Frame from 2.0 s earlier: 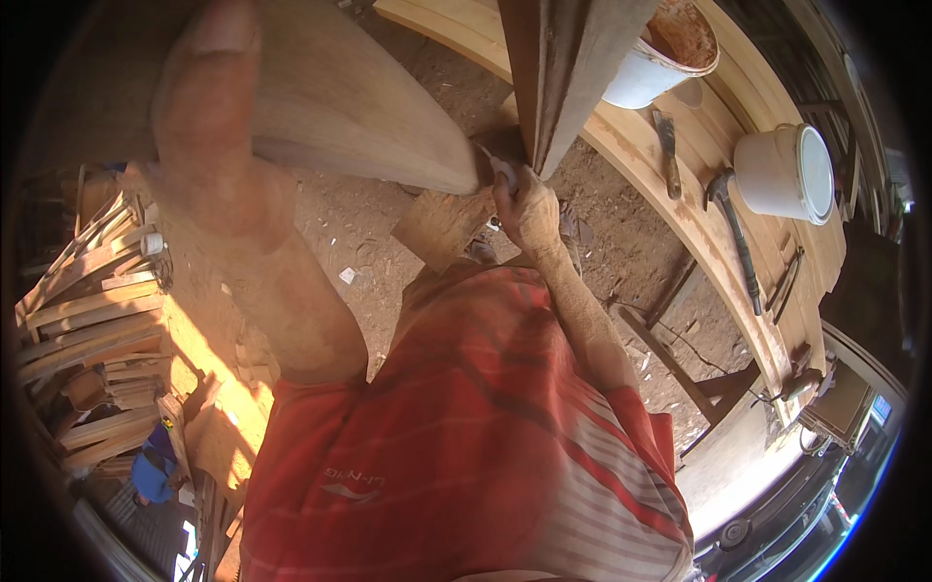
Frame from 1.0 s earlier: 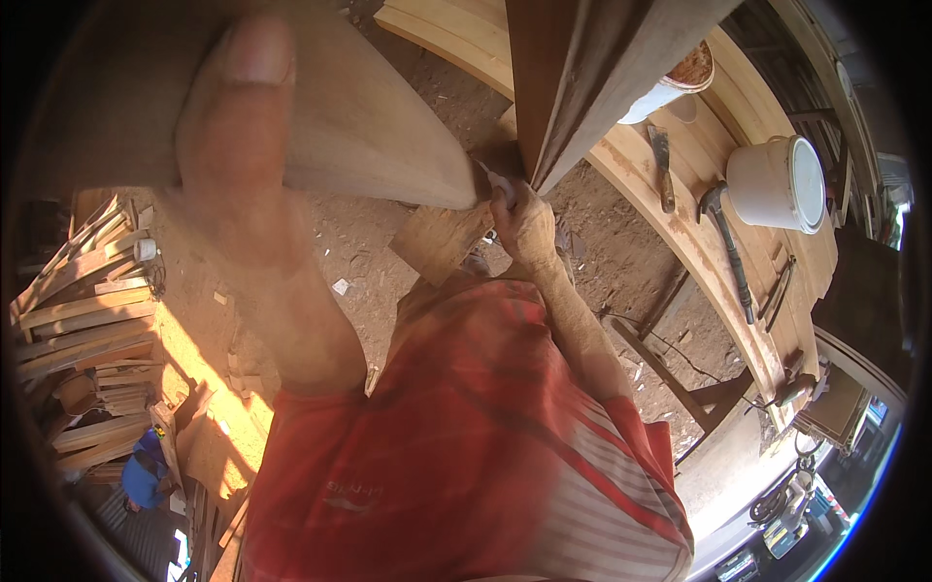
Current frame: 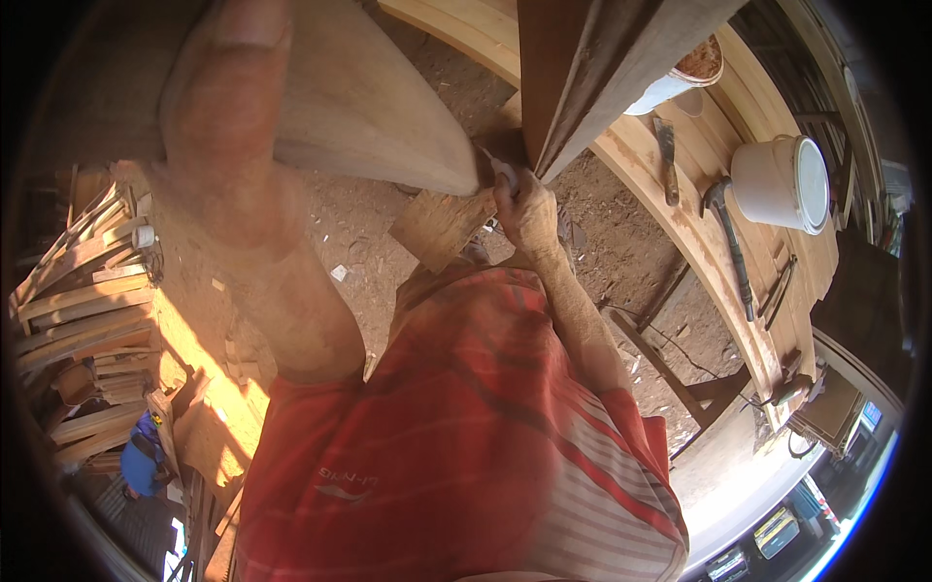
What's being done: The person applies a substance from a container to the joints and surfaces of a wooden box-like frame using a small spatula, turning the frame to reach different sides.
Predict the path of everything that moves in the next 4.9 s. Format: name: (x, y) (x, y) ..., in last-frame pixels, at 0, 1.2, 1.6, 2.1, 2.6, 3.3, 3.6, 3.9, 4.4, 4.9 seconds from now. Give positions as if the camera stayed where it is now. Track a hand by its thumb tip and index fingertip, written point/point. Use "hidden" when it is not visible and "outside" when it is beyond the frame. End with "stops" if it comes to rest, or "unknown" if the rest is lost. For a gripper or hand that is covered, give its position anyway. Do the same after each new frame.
small white glue bottle: (504, 173) (507, 178) (507, 179) (507, 180) (508, 183) (509, 182) (509, 183) (513, 188) (511, 188) (518, 191)
left hand: (170, 67)/(212, 10) (184, 78)/outside (185, 70)/(210, 7) (181, 47)/outside (172, 74)/(205, 14) (171, 65)/(213, 1) (168, 66)/outside (172, 70)/(200, 8) (170, 76)/(198, 20) (173, 103)/(188, 49)
right hand: (500, 178)/(510, 177) (507, 187)/(506, 171) (505, 186)/(504, 168) (505, 187)/(504, 171) (508, 191)/(512, 179) (505, 190)/(513, 186) (508, 192)/(513, 184) (510, 195)/(516, 187) (507, 195)/(509, 185) (513, 199)/(520, 195)

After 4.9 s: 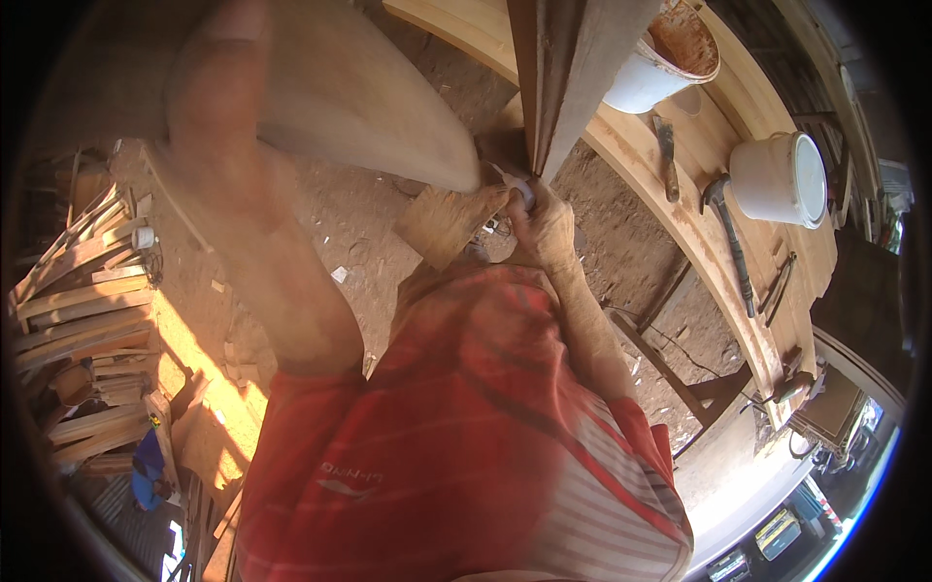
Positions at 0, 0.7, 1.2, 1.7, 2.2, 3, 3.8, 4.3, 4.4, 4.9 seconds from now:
wooden box-like frame: (367, 99) (351, 105) (347, 112) (345, 112) (345, 112) (347, 112) (347, 116) stops
small white glue bottle: (520, 189) (517, 191) (516, 190) (517, 190) (518, 194) (522, 198) (522, 201) stops
left hand: (187, 86)/(204, 35) (158, 66)/(206, 17) (160, 75)/(188, 14) (161, 66)/(181, 9) (158, 78)/(186, 15) (158, 94)/(192, 39) (165, 77)/(190, 20) (164, 82)/(196, 25) stops

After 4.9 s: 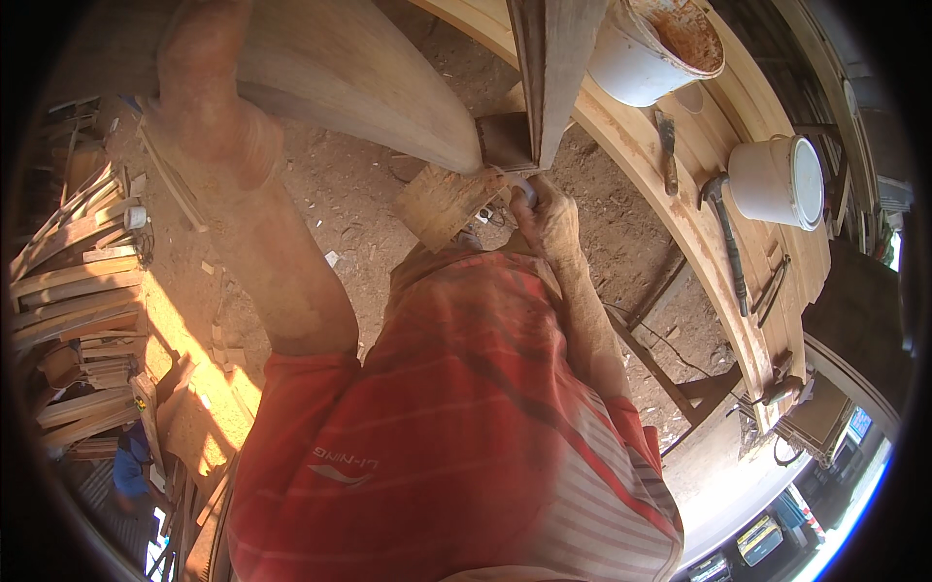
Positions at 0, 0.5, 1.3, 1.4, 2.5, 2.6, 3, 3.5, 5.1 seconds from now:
wooden box-like frame: (364, 77) (369, 76) (399, 70) (400, 75) (404, 40) (403, 28) (359, 14) (308, 83) (578, 89)
small white glue bottle: (526, 191) (527, 191) (577, 222) (578, 223) (670, 164) (685, 158) (683, 168) (693, 171) (691, 165)
right hand: (518, 191)/(526, 190) (519, 193)/(526, 191) (581, 225)/(569, 224) (586, 223)/(574, 222) (663, 172)/(665, 164) (673, 166)/(677, 157) (668, 167)/(679, 166) (693, 184)/(699, 179) unknown

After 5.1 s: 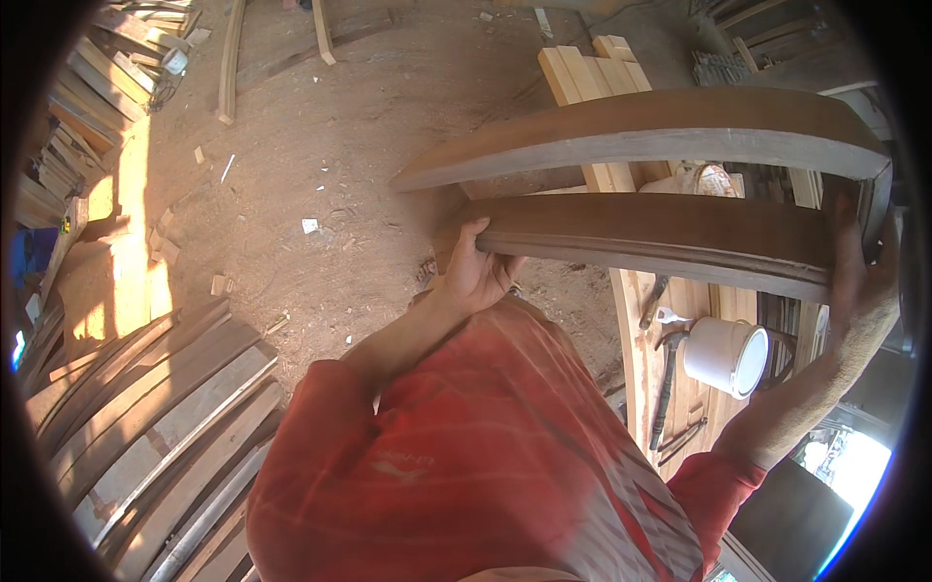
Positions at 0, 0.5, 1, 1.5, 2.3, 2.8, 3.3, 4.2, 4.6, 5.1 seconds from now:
wooden box-like frame: (655, 226) (675, 262) (702, 187) (509, 87) (493, 201) (482, 180) (421, 165) (383, 169) (421, 201) (426, 166)
left hand: (482, 217)/(514, 218) (521, 257)/(540, 271) (693, 246)/(665, 165) (452, 43)/(480, 24) (484, 153)/(487, 162) (440, 111)/(491, 112) (364, 79)/(411, 72) (342, 105)/(387, 93) (334, 120)/(371, 122) (351, 83)/(388, 81)
right hand: (847, 206)/(870, 201) (856, 235)/(882, 226) (869, 226)/(874, 221) (765, 201)/(762, 201) (670, 214)/(672, 205) (717, 207)/(719, 203) (611, 280)/(606, 276) (525, 262)/(525, 256) (558, 277)/(564, 275) (629, 301)/(643, 288)

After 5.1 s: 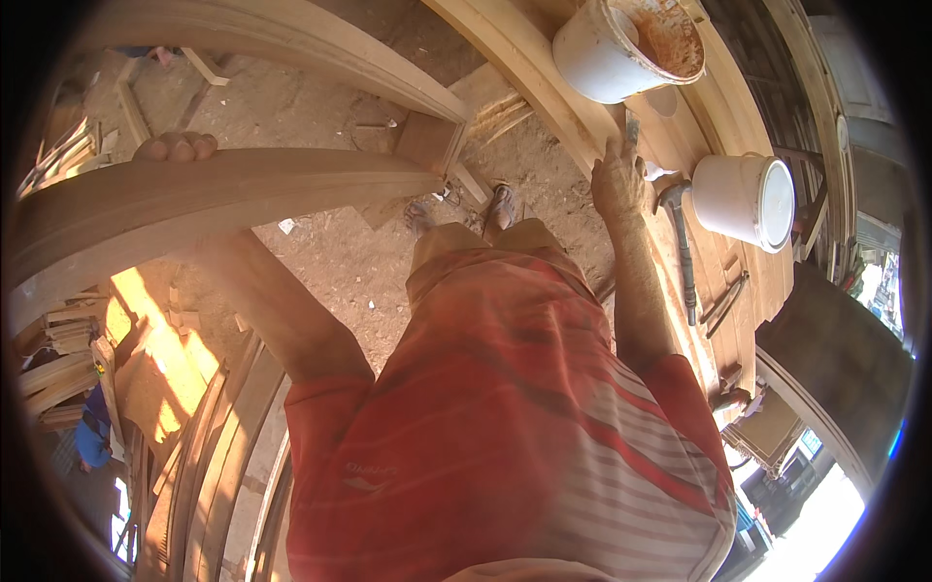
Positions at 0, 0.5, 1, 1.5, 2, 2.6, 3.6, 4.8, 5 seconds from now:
wooden box-like frame: (240, 182) (234, 184) (150, 171) (193, 187) (175, 200) (178, 222) (180, 213) (176, 211) (191, 122)
wooden-handled putty spatula: (631, 137) (632, 134) (610, 138) (443, 201) (392, 180) (387, 186) (393, 167) (379, 180) (386, 168)
left hand: (134, 187)/(154, 158) (124, 190)/(144, 165) (113, 181)/(136, 135) (114, 194)/(131, 152) (115, 199)/(131, 164) (121, 210)/(136, 185) (122, 204)/(134, 174) (121, 195)/(138, 171) (112, 178)/(155, 100)
right hand: (602, 165)/(612, 145) (619, 158)/(624, 133) (609, 156)/(611, 154) (464, 221)/(466, 217) (415, 190)/(421, 187) (408, 190)/(417, 190) (409, 181)/(414, 178) stops

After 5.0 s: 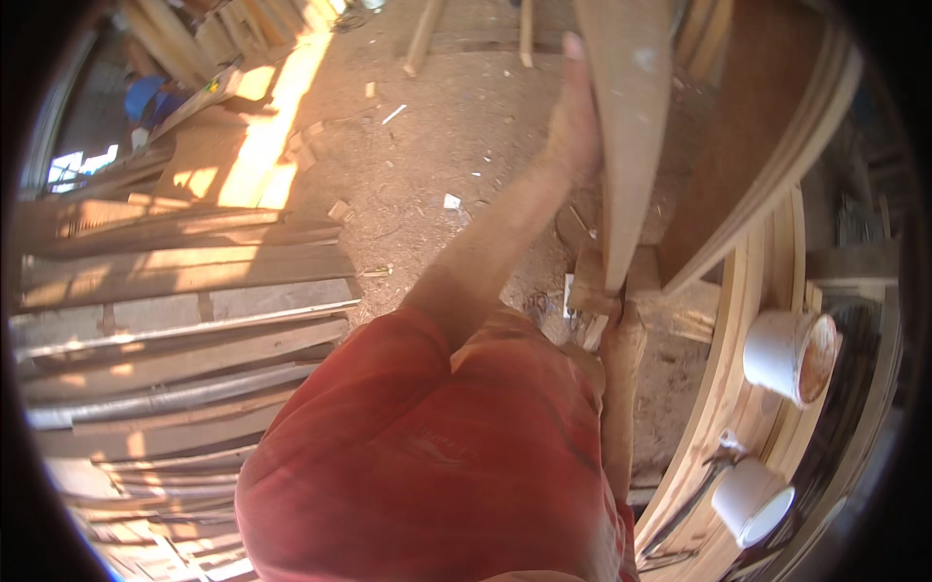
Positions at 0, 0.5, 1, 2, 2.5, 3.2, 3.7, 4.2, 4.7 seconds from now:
wooden box-like frame: (655, 131) (723, 123) (701, 121) (709, 122) (796, 205) (797, 183) (711, 187) (659, 166) (648, 171)
wooden-handled putty spatula: (629, 284) (656, 281) (649, 285) (635, 293) (646, 309) (640, 302) (643, 298) (624, 292) (626, 284)
left hand: (582, 55)/(639, 72) (596, 62)/(653, 88) (610, 55)/(663, 92) (628, 100)/(670, 127) (721, 111)/(722, 151) (719, 84)/(723, 127) (686, 67)/(704, 96) (673, 77)/(701, 132) (665, 84)/(700, 128)
right hand: (624, 307)/(625, 307) (639, 297)/(637, 303) (634, 302)/(625, 312) (625, 313)/(625, 313) (643, 318)/(639, 318) (635, 315)/(633, 316) (638, 319)/(634, 320) (618, 311)/(622, 309) (625, 303)/(619, 307)

